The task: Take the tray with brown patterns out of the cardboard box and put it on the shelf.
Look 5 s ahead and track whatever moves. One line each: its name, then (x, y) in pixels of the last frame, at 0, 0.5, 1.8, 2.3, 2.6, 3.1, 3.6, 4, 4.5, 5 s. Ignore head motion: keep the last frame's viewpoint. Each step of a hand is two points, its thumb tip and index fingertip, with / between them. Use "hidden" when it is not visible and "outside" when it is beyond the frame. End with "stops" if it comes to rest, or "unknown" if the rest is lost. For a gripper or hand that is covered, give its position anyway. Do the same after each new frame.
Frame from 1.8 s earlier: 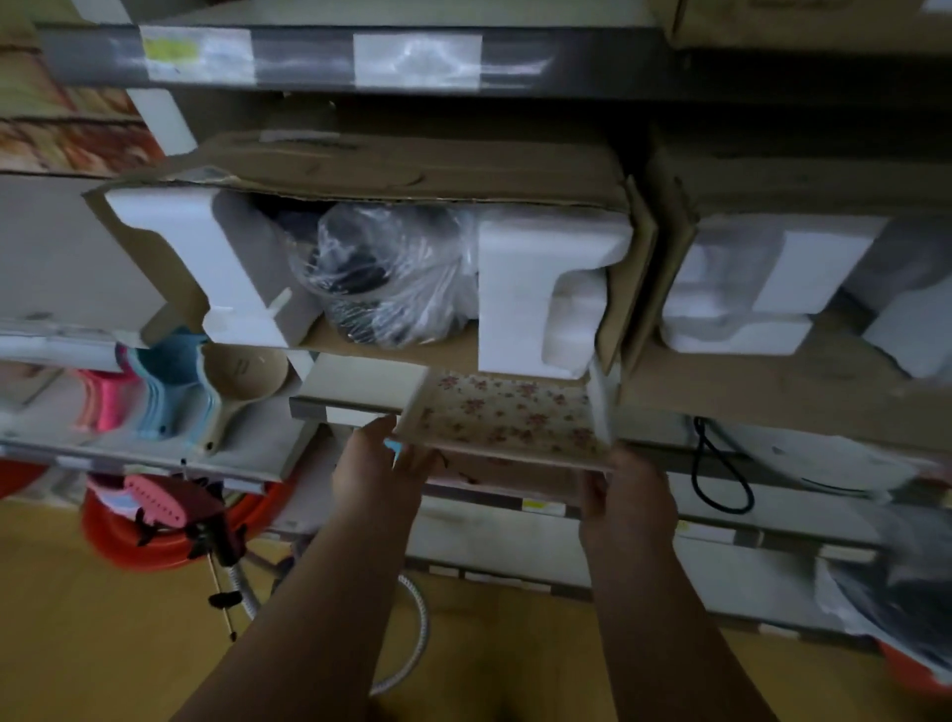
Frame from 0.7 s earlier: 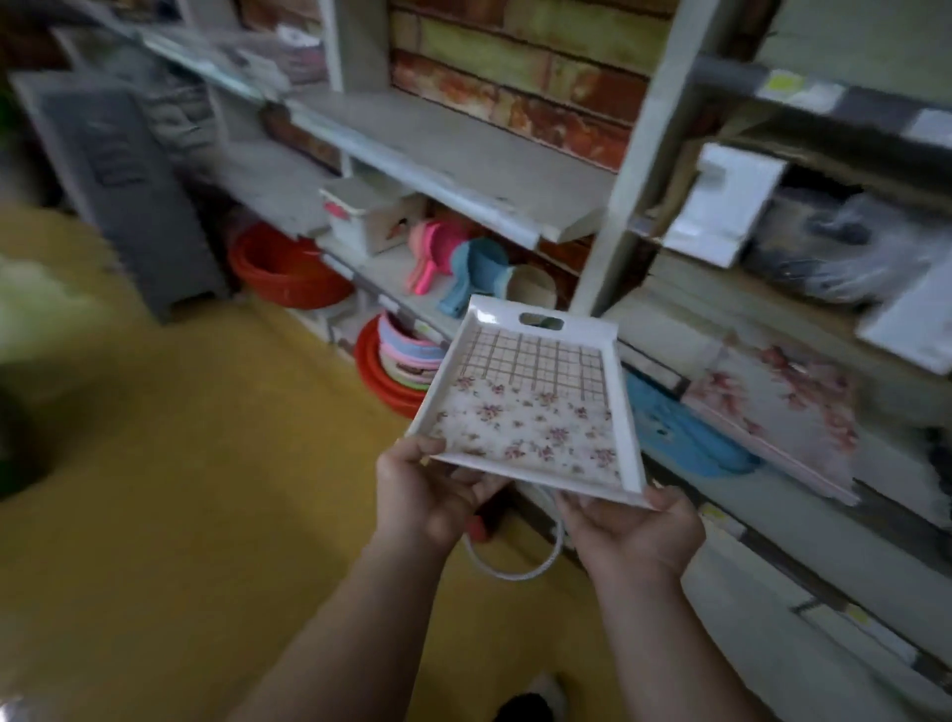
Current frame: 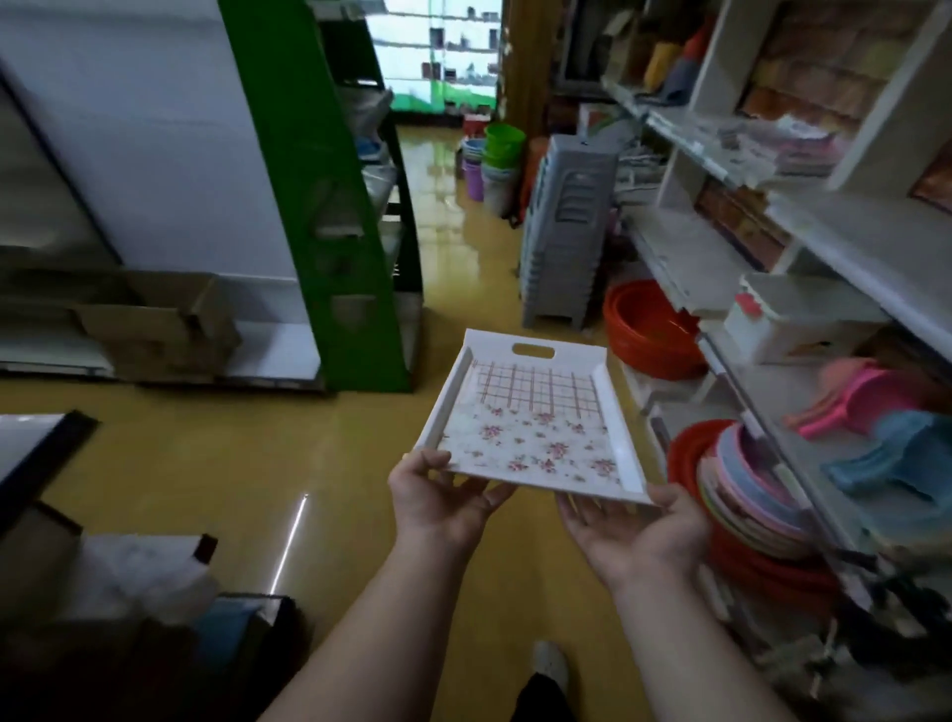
white tray with brown plaid and floral pattern: (533, 414) (573, 285) (559, 150) (567, 123) (592, 85) (677, 77) (710, 81) (711, 79) (716, 81) (721, 80)
left hand: (459, 461)/(467, 436) (522, 333)/(516, 325) (527, 175)/(537, 181) (542, 135)/(543, 141) (563, 97)/(564, 99) (643, 90)/(651, 94) (680, 86)/(685, 99) (692, 99)/(683, 107) (703, 104)/(693, 104) (736, 120)/(758, 101)
right hand: (642, 492)/(616, 467) (650, 323)/(620, 321) (602, 178)/(595, 185) (604, 147)/(591, 152) (625, 110)/(613, 112) (704, 103)/(702, 109) (728, 107)/(727, 115) (729, 109)/(720, 120) (736, 112)/(744, 131) (743, 123)/(762, 134)

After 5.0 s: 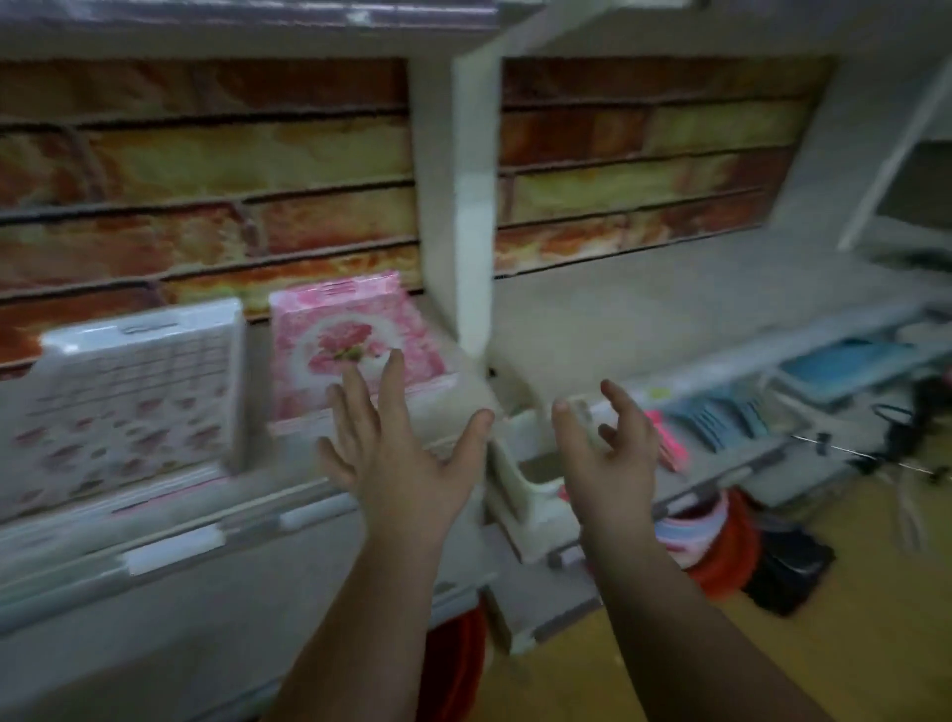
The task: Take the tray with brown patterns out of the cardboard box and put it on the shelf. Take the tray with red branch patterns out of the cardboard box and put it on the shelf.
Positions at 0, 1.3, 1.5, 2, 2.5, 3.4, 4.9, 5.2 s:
white tray with red branch pattern: hidden (929, 287) (929, 287) (929, 287) (929, 287) outside (924, 301) outside
left hand: (487, 414)/(395, 353) outside outside outside outside outside outside outside
right hand: (566, 400)/(606, 376) outside outside outside outside outside outside outside

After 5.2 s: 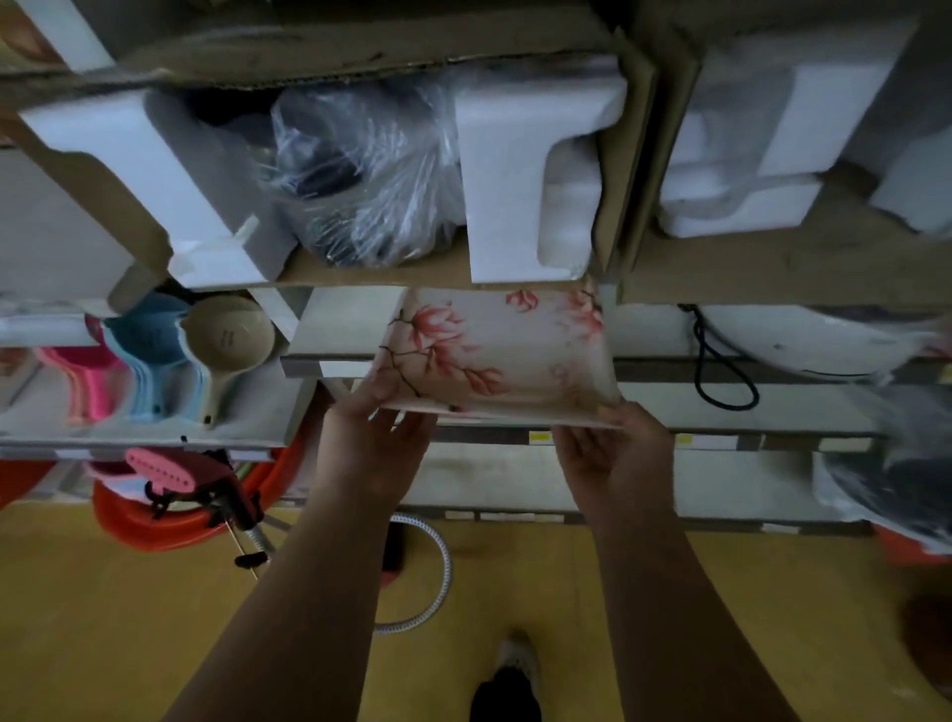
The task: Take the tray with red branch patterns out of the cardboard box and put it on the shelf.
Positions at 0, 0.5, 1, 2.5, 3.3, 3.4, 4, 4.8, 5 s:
white tray with red branch pattern: (498, 342) (217, 515) outside outside outside outside outside outside outside
left hand: (407, 392)/(414, 367) outside unknown
right hand: (588, 409)/(592, 403) outside/(265, 648) outside outside outside outside outside outside outside

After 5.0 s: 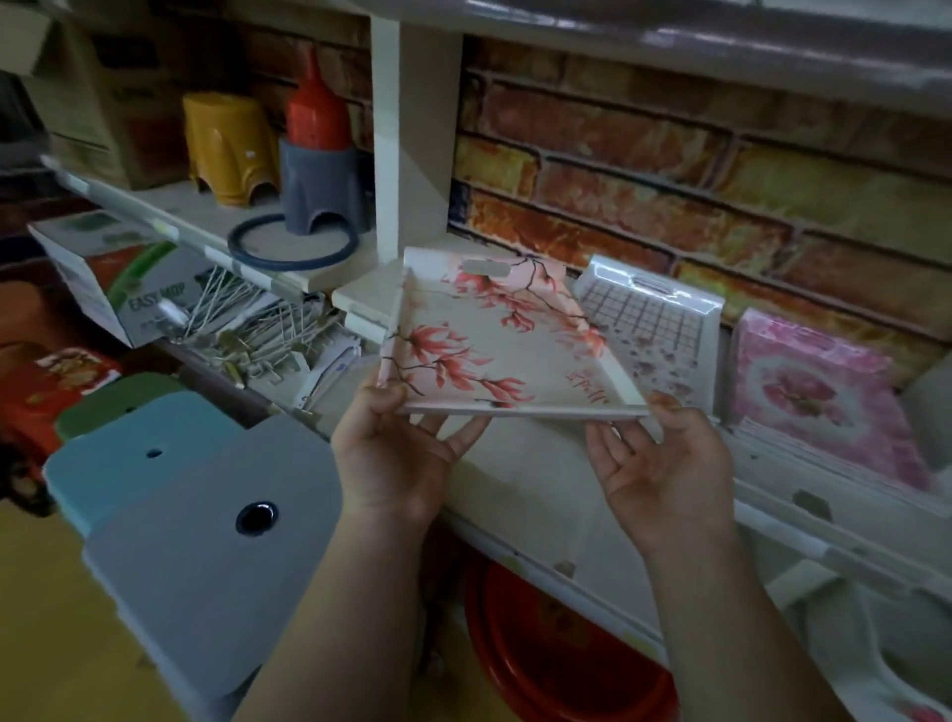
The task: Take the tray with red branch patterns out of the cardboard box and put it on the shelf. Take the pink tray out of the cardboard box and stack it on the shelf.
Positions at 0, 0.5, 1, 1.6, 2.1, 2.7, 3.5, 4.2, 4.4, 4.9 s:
white tray with red branch pattern: (503, 336) (593, 342) (625, 346) (627, 337) (635, 332) stops
left hand: (407, 396)/(416, 338) (527, 358)/(546, 343) (536, 339)/(528, 342) (553, 325)/(514, 350) (560, 385)/(574, 410) (937, 552)/(948, 602) unknown
right hand: (642, 408)/(646, 399) (734, 405)/(733, 405) (729, 427)/(740, 419) (704, 401)/(736, 423) (745, 463)/(759, 484) outside unknown

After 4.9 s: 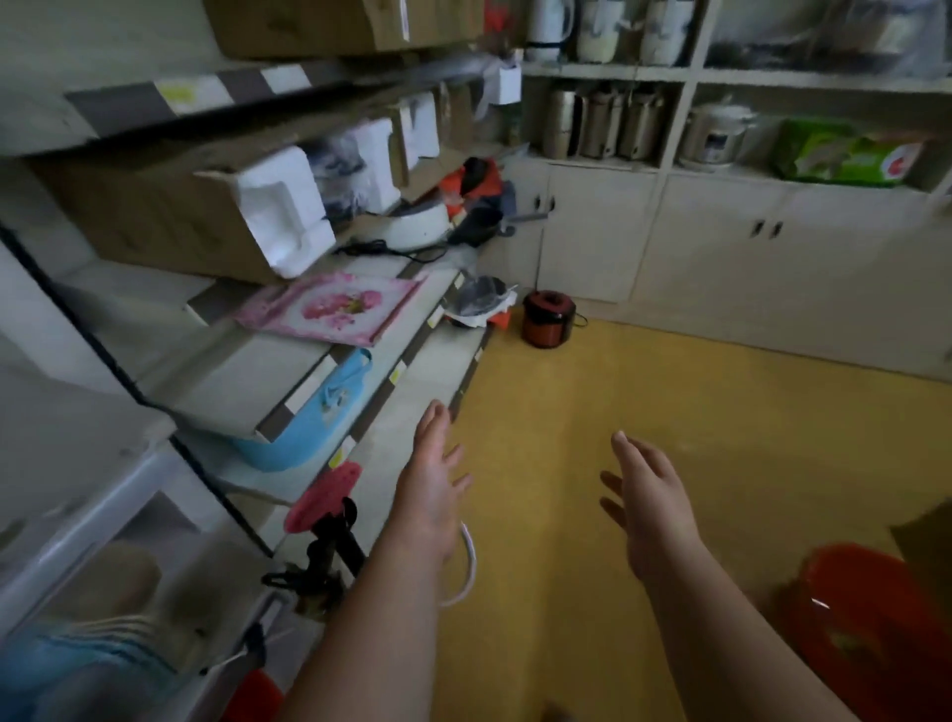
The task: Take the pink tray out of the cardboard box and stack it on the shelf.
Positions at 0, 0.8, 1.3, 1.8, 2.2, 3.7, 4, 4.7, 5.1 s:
pink tray with peony print: (336, 307) (336, 307) (361, 308) (374, 284) (383, 261) (842, 635) outside hidden hidden
left hand: (440, 405)/(434, 400) (399, 320)/(404, 342) (376, 335)/(375, 358) (382, 316)/(379, 323) (379, 287)/(378, 296) (934, 618)/outside outside unknown
right hand: (617, 434)/(619, 437) (554, 292)/(551, 298) (491, 253)/(491, 261) (416, 266)/(417, 277) (404, 240)/(407, 251) (687, 486)/(661, 529) outside unknown

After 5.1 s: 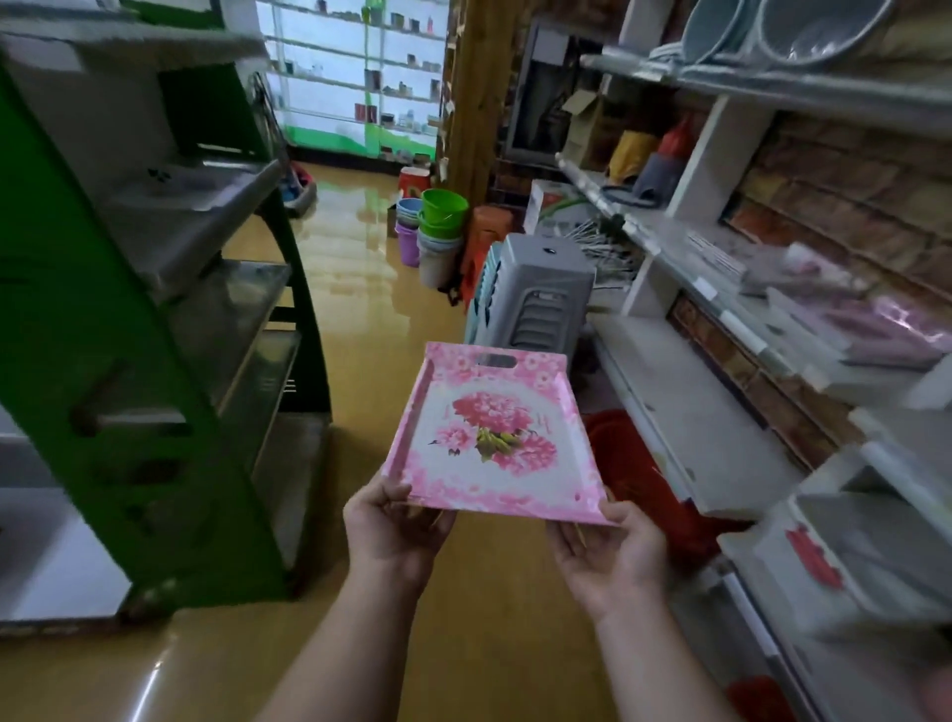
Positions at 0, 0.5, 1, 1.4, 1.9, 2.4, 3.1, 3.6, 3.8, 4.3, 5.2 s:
pink tray with peony print: (495, 435) (605, 301) (666, 232) (679, 221) (721, 200) (714, 203) (710, 192) (714, 193) (723, 208) (734, 206) hidden
left hand: (412, 497)/(419, 466) (538, 327)/(545, 317) (619, 252)/(608, 238) (629, 237)/(630, 226) (671, 213)/(680, 207) (679, 212)/(688, 222) (681, 199)/(672, 221) (712, 232)/(712, 217) (725, 256)/(727, 235) (764, 271)/(779, 245) outside
right hand: (592, 514)/(584, 492) (670, 379)/(664, 375) (713, 292)/(707, 279) (721, 275)/(714, 268) (751, 264)/(754, 255) (744, 255)/(743, 255) (748, 237)/(744, 254) (759, 259)/(750, 274) (755, 276)/(744, 289) (799, 302)/(788, 311) outside

